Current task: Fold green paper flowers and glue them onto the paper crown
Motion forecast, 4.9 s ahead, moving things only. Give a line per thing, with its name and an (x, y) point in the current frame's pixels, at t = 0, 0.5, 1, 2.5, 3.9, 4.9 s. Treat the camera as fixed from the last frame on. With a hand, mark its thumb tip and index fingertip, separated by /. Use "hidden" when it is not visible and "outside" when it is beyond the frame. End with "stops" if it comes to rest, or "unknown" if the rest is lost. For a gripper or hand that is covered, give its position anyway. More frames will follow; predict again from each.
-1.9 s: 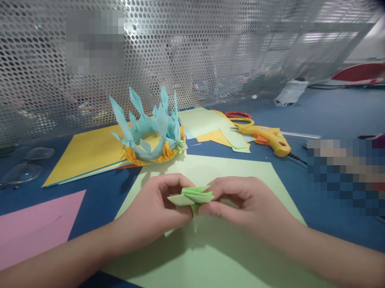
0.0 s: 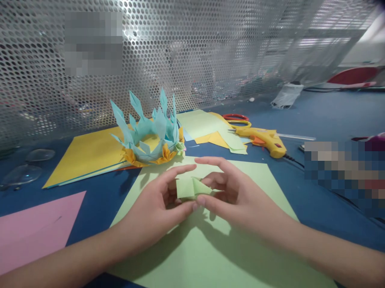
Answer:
small folded green paper flower: (192, 189) (195, 191) (200, 194) (195, 195) (195, 201) (192, 197)
left hand: (201, 200)/(197, 167) (199, 209)/(193, 201) (196, 191)/(190, 210) (197, 204)/(205, 206) (198, 206)/(196, 220) (195, 190)/(187, 170)
right hand: (198, 197)/(194, 163) (197, 200)/(197, 182) (209, 199)/(198, 177) (198, 197)/(206, 201) (193, 206)/(195, 200) (209, 207)/(196, 225)

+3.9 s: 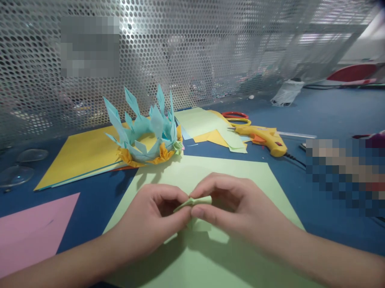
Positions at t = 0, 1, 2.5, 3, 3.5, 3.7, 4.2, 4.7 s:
small folded green paper flower: (194, 203) (190, 199) (188, 195) (184, 190) (191, 185) (191, 186) (193, 187) (196, 186)
left hand: (196, 208)/(194, 222) (193, 192)/(185, 171) (192, 212)/(194, 202) (192, 209)/(187, 203) (196, 215)/(197, 186) (206, 217)/(197, 190) (201, 209)/(193, 207) (203, 207)/(194, 215)
right hand: (191, 208)/(193, 202) (208, 210)/(194, 230) (197, 205)/(191, 196) (190, 208)/(199, 189) (193, 203)/(204, 178) (192, 201)/(205, 181) (188, 206)/(200, 206) (195, 193)/(206, 210)

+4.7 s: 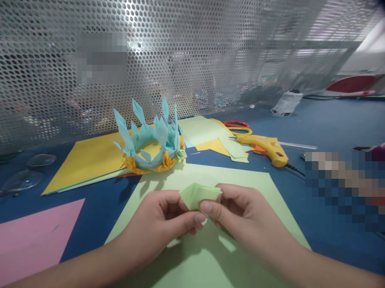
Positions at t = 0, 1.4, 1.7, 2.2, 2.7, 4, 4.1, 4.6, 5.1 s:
small folded green paper flower: (199, 195) (199, 194) (200, 199) (195, 199) (194, 205) (194, 215) (193, 216) (188, 208) (190, 212)
left hand: (206, 217)/(196, 225) (193, 205)/(195, 208) (193, 198)/(191, 188) (189, 188)/(189, 189) (193, 199)/(190, 196) (202, 228)/(200, 221) (206, 232)/(200, 224) (190, 218)/(193, 215) (196, 220)/(188, 230)
right hand: (198, 203)/(208, 220) (204, 205)/(211, 183) (201, 212)/(189, 193) (201, 216)/(184, 187) (196, 225)/(190, 198) (197, 217)/(215, 221) (198, 220)/(217, 228) (198, 213)/(205, 221) (198, 215)/(214, 229)

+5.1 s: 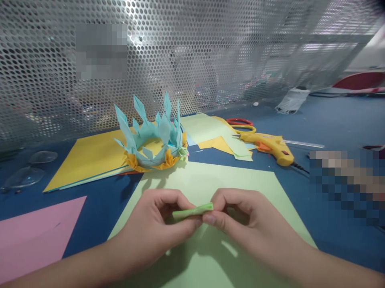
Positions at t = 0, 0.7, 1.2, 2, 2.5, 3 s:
small folded green paper flower: (193, 211) (200, 217) (202, 214) (202, 239) (200, 244) (207, 238)
left hand: (199, 220)/(191, 230) (202, 225)/(201, 229) (204, 224)/(207, 199) (206, 243)/(213, 222) (204, 239)/(200, 241) (198, 232)/(201, 243)
right hand: (201, 214)/(217, 229) (224, 201)/(223, 184) (329, 156)/(378, 141) (324, 154)/(331, 142) (214, 241)/(204, 235) (217, 233)/(210, 237)

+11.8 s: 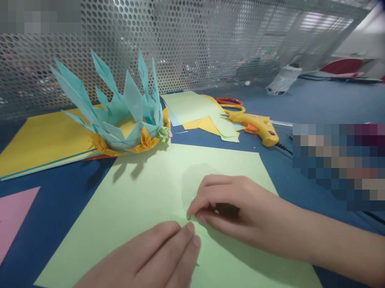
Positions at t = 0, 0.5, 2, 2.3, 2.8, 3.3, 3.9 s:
small folded green paper flower: (190, 226) (193, 236) (185, 229) (191, 229) (192, 228) (195, 230) (193, 231)
left hand: (184, 260)/(200, 246) (192, 264)/(204, 229) (168, 224)/(183, 201) (172, 243)/(189, 237) (168, 244)/(189, 234) (166, 249)/(188, 243) (185, 252)/(190, 239)
right hand: (202, 213)/(190, 221) (198, 233)/(197, 222) (195, 226)/(191, 214) (197, 215)/(197, 220) (207, 222)/(202, 232) (214, 227)/(207, 236) (211, 244)/(213, 248)

